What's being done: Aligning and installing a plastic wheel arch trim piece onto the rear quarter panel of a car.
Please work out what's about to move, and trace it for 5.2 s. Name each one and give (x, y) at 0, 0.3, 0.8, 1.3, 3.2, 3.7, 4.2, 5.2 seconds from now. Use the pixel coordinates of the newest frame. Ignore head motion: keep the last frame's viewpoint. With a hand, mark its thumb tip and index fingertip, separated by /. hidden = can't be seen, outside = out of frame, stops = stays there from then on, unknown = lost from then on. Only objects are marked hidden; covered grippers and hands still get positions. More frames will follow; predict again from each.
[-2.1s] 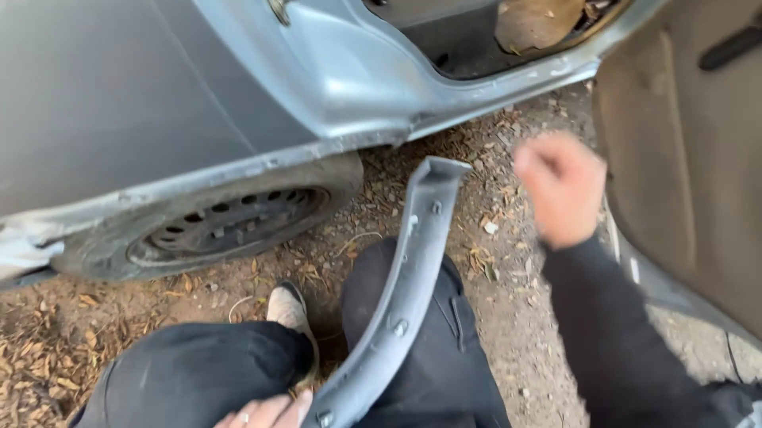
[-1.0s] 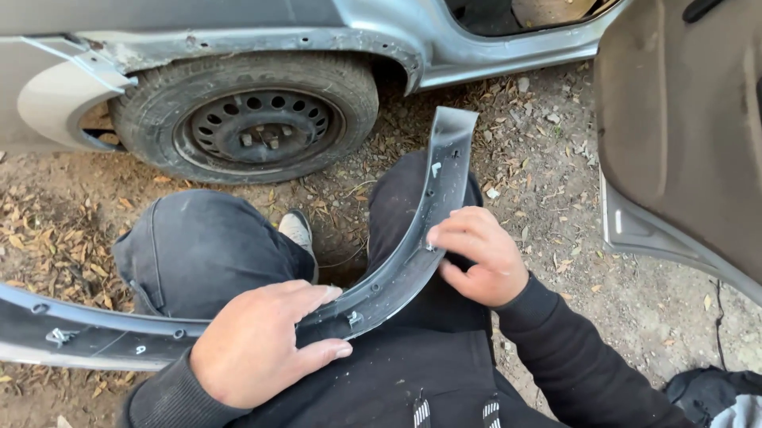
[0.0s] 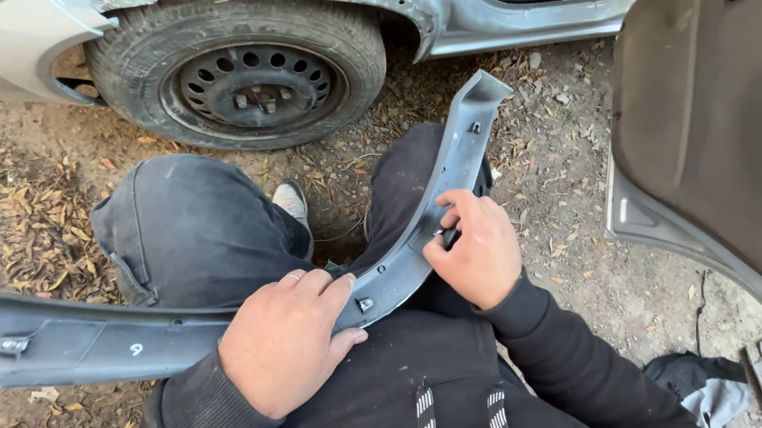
curved silver-blue plastic wheel arch trim: (355, 303) (355, 303) (351, 304) (374, 312) (405, 214) (409, 125) (405, 171) (400, 130)
left hand: (361, 343)/(353, 279) (361, 344)/(353, 278) (359, 343)/(352, 277) (387, 344)/(374, 284) (143, 51)/(137, 43) (126, 33)/(114, 22) (126, 32)/(114, 21) (121, 40)/(107, 32)
right hand: (440, 238)/(440, 205) (440, 236)/(441, 195) (449, 235)/(450, 194) (444, 281)/(407, 250) (534, 213)/(524, 208) unknown

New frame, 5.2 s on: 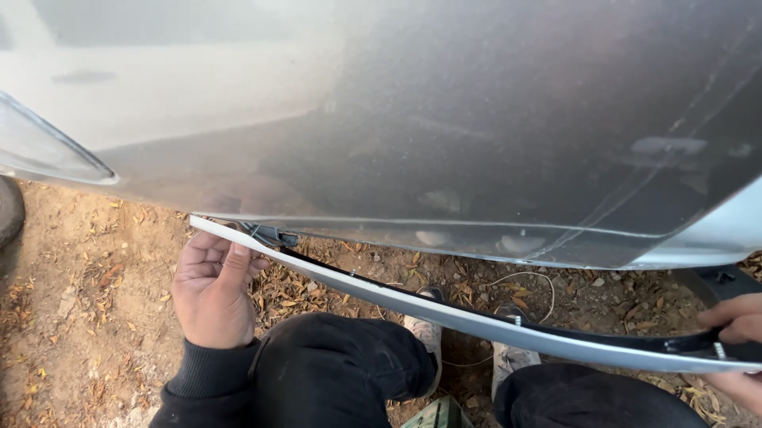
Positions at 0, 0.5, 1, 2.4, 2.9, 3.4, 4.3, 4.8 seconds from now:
curved silver-blue plastic wheel arch trim: (506, 335) (504, 363) (503, 352) (488, 315) (469, 261) (451, 245) (434, 235) (409, 228)
left hand: (238, 243)/(233, 230) (243, 254)/(246, 232) (243, 254)/(237, 233) (245, 245)/(232, 238) (279, 247)/(255, 231) (342, 259)/(311, 235) (341, 241)/(308, 220) (340, 230)/(309, 205)
right hand: (685, 362)/(716, 343) (689, 386)/(714, 358) (678, 377)/(712, 361) (636, 353)/(662, 331) (616, 304)/(644, 283) (580, 291)/(615, 269) (580, 270)/(643, 255) (427, 277)/(443, 259)

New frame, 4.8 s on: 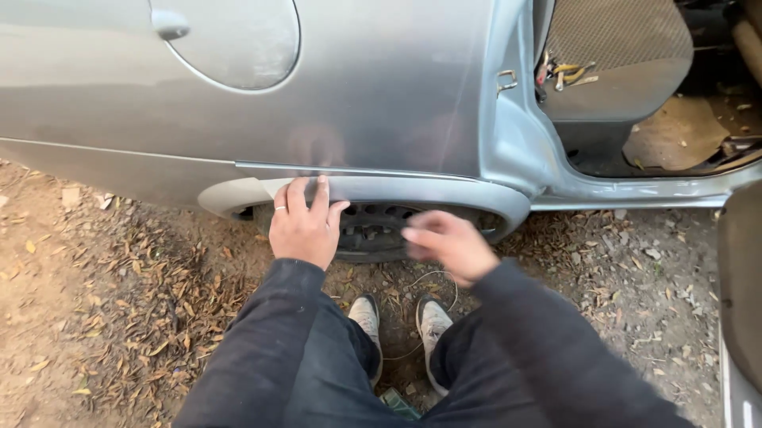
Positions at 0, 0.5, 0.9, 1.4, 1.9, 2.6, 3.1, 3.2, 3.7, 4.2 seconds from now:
curved silver-blue plastic wheel arch trim: (402, 189) (421, 196) stops
left hand: (345, 201)/(324, 178) (344, 214)/(320, 187) (347, 220)/(323, 195) (344, 220)/(322, 194) (343, 218)/(319, 191) (351, 215)/(329, 190) (350, 212)/(328, 188) stops
right hand: (411, 236)/(417, 227) (378, 197)/(369, 189) (378, 202)/(380, 185) (376, 204)/(379, 188) (382, 199)/(380, 191) (379, 204)/(371, 194) (379, 197)/(369, 192) (380, 197)/(369, 192) (377, 197)/(376, 189) (380, 203)/(375, 195)

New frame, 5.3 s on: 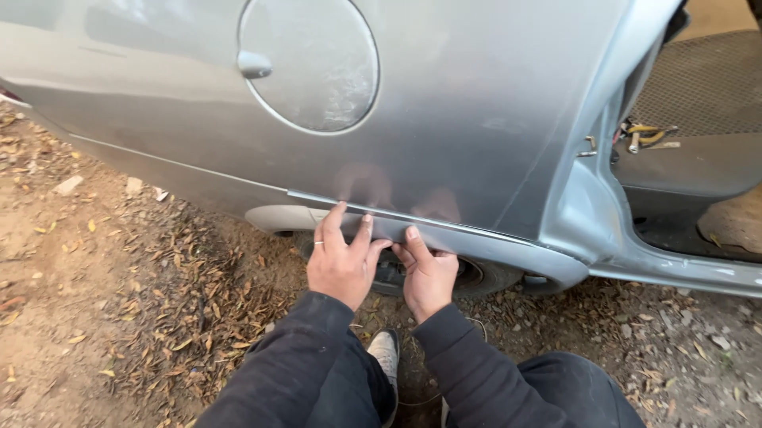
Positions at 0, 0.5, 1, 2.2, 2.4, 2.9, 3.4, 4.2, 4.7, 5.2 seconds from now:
curved silver-blue plastic wheel arch trim: (457, 241) (456, 238) (462, 235) (459, 233) (458, 234) (442, 235) (445, 233) (456, 234) (449, 236) (448, 236)
left hand: (385, 239)/(368, 216) (385, 238)/(369, 217) (376, 230)/(316, 199) (392, 278)/(340, 233) (392, 254)/(349, 228) (403, 220)/(412, 220) (398, 216)/(407, 215) (401, 216)/(406, 211) (398, 218)/(405, 211) (396, 220)/(403, 212)
right hand: (413, 230)/(417, 219) (413, 229)/(416, 221) (420, 226)/(417, 220) (428, 221)/(421, 218) (426, 222)/(420, 219) (479, 238)/(469, 237) (498, 243)/(494, 233) (496, 242)/(491, 233) (486, 242)/(487, 229) (493, 243)/(490, 231)

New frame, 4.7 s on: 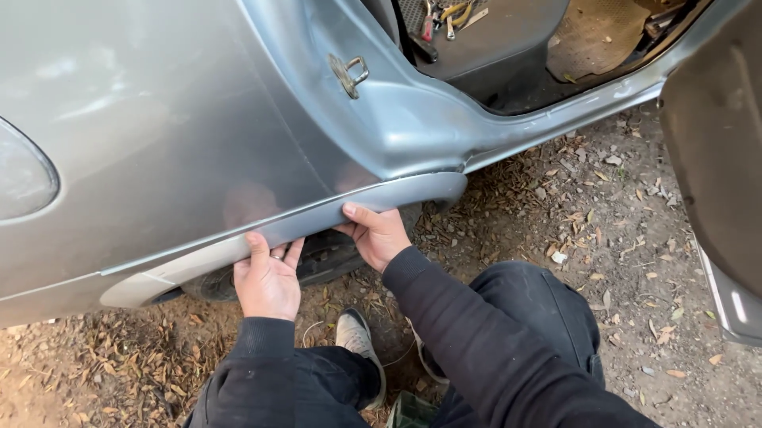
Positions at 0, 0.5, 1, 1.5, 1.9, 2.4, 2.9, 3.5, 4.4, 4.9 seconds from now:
left hand: (249, 233)/(259, 219) (248, 235)/(260, 221) (246, 235)/(262, 222) (242, 234)/(258, 222) (240, 238)/(256, 222) (242, 236)/(256, 224) (244, 240)/(257, 227) (245, 243)/(257, 231) (379, 244)/(369, 239) (340, 214)/(335, 203)
right hand: (348, 207)/(346, 192) (353, 205)/(350, 193) (387, 195)/(377, 190) (429, 188)/(409, 182) (433, 186)/(409, 180) (432, 183)/(405, 180) (441, 187)/(424, 179) (438, 185)/(421, 175) (440, 184)/(423, 175) (432, 185)/(412, 177)

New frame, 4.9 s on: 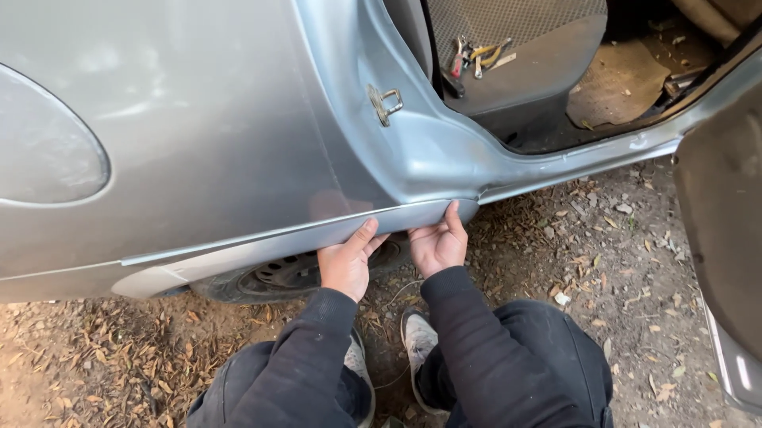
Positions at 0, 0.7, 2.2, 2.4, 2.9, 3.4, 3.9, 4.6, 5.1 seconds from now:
curved silver-blue plastic wheel arch trim: (327, 234) (323, 237) (328, 261) (316, 245) (313, 244) (315, 245) (311, 249) (318, 244) (330, 242)
left hand: (369, 223)/(365, 211) (367, 226)/(352, 207) (381, 253)/(379, 239) (379, 236)/(363, 221) (369, 230)/(360, 219) (370, 231)/(357, 221) (368, 233)/(359, 220) stops
right hand: (458, 203)/(438, 193) (411, 212)/(403, 200) (476, 71)/(484, 68) (506, 31)/(510, 36) (409, 254)/(403, 254) (383, 222)/(380, 217) (373, 232)/(375, 222) (376, 243)/(368, 229) (375, 246)/(365, 223)

